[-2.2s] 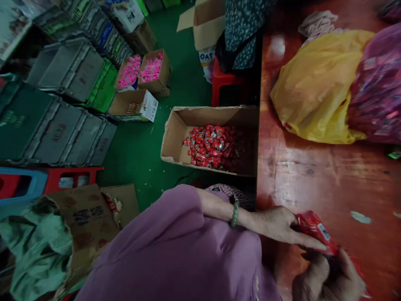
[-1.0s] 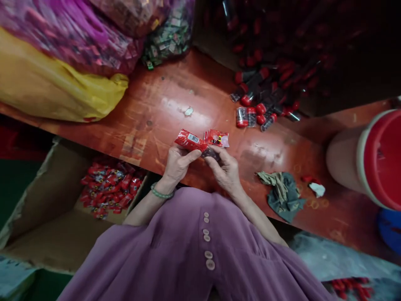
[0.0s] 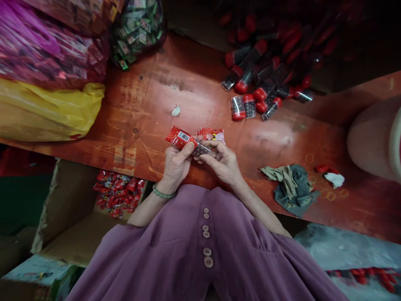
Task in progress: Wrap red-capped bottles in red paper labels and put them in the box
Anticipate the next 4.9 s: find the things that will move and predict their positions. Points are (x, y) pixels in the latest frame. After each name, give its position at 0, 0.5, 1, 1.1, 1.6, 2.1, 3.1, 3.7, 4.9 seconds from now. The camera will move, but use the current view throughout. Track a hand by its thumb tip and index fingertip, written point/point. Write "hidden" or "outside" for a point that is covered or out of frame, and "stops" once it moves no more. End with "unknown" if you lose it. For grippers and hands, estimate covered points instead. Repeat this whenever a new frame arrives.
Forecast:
red-capped bottle: (199, 149) (191, 157) hidden hidden hidden hidden hidden hidden hidden
red paper label: (180, 139) (185, 153) hidden hidden hidden hidden hidden hidden hidden
red-capped bottle: (237, 108) (237, 108) (237, 108) (237, 108) (237, 108) (234, 106) (240, 138) (228, 151) (259, 133)
red paper label: (212, 136) (212, 136) (209, 139) (208, 140) (216, 137) (212, 138) (213, 138) (213, 146) (237, 124)
left hand: (195, 142)/(198, 139) (198, 161)/(199, 158) (113, 200)/(104, 198) (125, 186)/(115, 177) (208, 144)/(216, 140) (212, 142)/(213, 139) (210, 140)/(210, 142) (215, 154)/(214, 153) (215, 155)/(217, 129)
right hand: (200, 156)/(201, 144) (190, 171)/(205, 166) (218, 148)/(213, 141) (220, 146)/(212, 143) (220, 139)/(215, 138) (226, 110)/(235, 102) (233, 141)/(240, 135) (222, 157)/(225, 149) (252, 136)/(250, 126)

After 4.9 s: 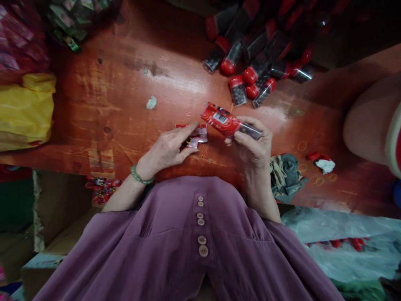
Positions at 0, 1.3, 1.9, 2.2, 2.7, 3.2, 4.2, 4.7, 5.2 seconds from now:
red-capped bottle: (244, 129) (203, 121) (195, 113) (191, 112) (186, 116) (70, 182) hidden hidden hidden
red paper label: (219, 119) (185, 105) (182, 102) (186, 106) (180, 111) (59, 181) hidden hidden hidden
red-capped bottle: (237, 90) (237, 90) (237, 90) (237, 90) (237, 90) (237, 90) (237, 90) (237, 95) (222, 139)
red paper label: (197, 139) (197, 139) (197, 139) (197, 139) (197, 139) (194, 131) (195, 135) (193, 135) (188, 142)
left hand: (198, 153)/(199, 124) (199, 118)/(198, 123) (191, 109)/(197, 112) (191, 106)/(197, 116) (186, 113)/(192, 119) (75, 188)/(88, 192) (188, 138)/(187, 141) (179, 130)/(184, 131) (188, 144)/(187, 146)
right hand: (234, 134)/(234, 120) (199, 131)/(194, 109) (192, 118)/(191, 107) (195, 121)/(197, 112) (194, 136)/(201, 131) (199, 134)/(206, 138) (217, 110)/(221, 107) (231, 99)/(229, 97) (216, 149)/(213, 138)

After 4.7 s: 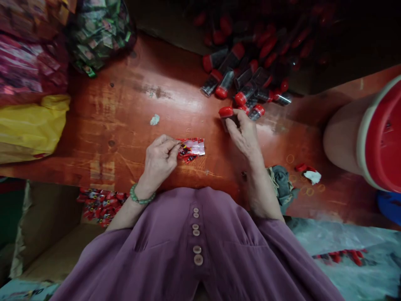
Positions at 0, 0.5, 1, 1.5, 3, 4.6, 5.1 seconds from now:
red-capped bottle: (230, 115) (218, 153) (204, 166) (205, 168) (198, 163) hidden hidden
red paper label: (192, 149) (188, 157) (188, 165) (187, 167) (183, 161) hidden hidden
red paper label: hidden (189, 146) (189, 146) (189, 146) (189, 146) (188, 148) (199, 148)
left hand: (180, 145)/(184, 145) (188, 157)/(187, 158) (194, 166)/(193, 165) (197, 170)/(196, 168) (192, 163)/(193, 154) (102, 205)/(96, 205) (187, 154)/(198, 149)
right hand: (225, 119)/(224, 116) (213, 162)/(210, 152) (206, 171)/(196, 161) (206, 172)/(191, 166) (204, 165)/(198, 157) (197, 156)/(191, 153) (202, 156)/(202, 156)

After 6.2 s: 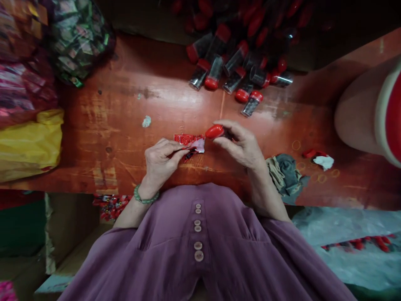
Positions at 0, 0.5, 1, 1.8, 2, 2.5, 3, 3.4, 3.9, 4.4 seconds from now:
red-capped bottle: (220, 132) (200, 158) (205, 167) (197, 155) (193, 158) (196, 155) (184, 154) (185, 158) (155, 183) hidden
red paper label: (192, 145) (190, 158) (185, 168) (177, 149) (173, 146) (177, 144) (167, 139) (177, 153) (149, 181) hidden
left hand: (189, 149)/(189, 148) (191, 160)/(191, 160) (196, 168)/(195, 168) (189, 157)/(190, 157) (186, 155)/(186, 152) (191, 153)/(191, 148) (179, 148)/(183, 147) (187, 163)/(191, 160) (159, 192)/(164, 187) unknown
right hand: (213, 139)/(210, 123) (203, 165)/(194, 152) (200, 175)/(189, 166) (190, 163)/(187, 148) (194, 168)/(186, 149) (196, 163)/(190, 144) (183, 169)/(181, 143) (183, 169)/(187, 159) (160, 199)/(168, 188) (198, 154)/(192, 145)

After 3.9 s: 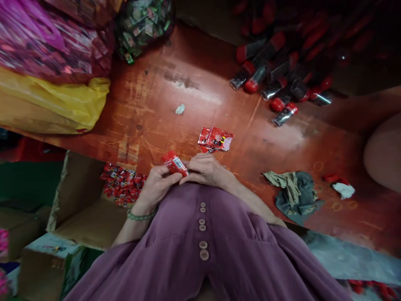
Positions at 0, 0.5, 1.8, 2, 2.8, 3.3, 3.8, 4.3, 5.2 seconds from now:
red-capped bottle: (284, 115) (284, 115) (285, 114) (284, 122) (229, 155) (230, 159) (225, 156) (220, 152) (219, 153)
red paper label: (219, 139) (215, 137) (217, 138) (218, 139) (217, 149) (212, 155) (211, 147) (209, 146) (207, 143)
right hand: (181, 182)/(188, 175) (222, 150)/(218, 141) (280, 112)/(293, 106) (279, 121)/(286, 108) (237, 159)/(225, 149) (233, 161)/(221, 152) (227, 158)/(218, 146) (224, 160)/(219, 145) (219, 159)/(216, 145)

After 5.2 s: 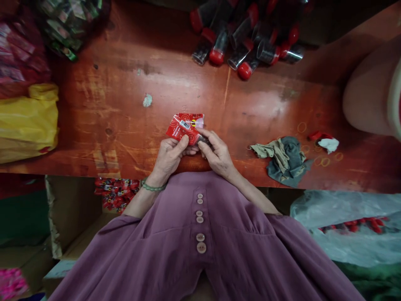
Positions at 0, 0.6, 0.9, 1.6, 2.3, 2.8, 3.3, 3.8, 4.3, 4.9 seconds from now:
red-capped bottle: (198, 138) (195, 138) (200, 141) (201, 136) (199, 132) (174, 153) hidden hidden hidden hidden
red paper label: (181, 130) (176, 129) (176, 130) (180, 120) (186, 126) (164, 150) hidden hidden hidden hidden
red-capped bottle: (248, 67) (248, 67) (248, 67) (248, 67) (248, 67) (248, 67) (248, 67) (248, 67) (250, 69) (260, 68)
left hand: (191, 136)/(195, 145) (189, 132)/(189, 137) (193, 132)/(189, 135) (199, 125)/(198, 129) (199, 132)/(200, 140) (180, 160)/(181, 161) (111, 202)/(104, 211) (193, 135)/(196, 123) (197, 126)/(194, 130) (193, 124)/(194, 130)
right hand: (199, 143)/(193, 130) (194, 145)/(189, 128) (200, 146)/(197, 137) (200, 140)/(201, 138) (196, 140)/(203, 136) (175, 173)/(189, 156) (199, 134)/(193, 127) (198, 132)/(191, 131) (254, 73)/(240, 68) (259, 70)/(246, 71)

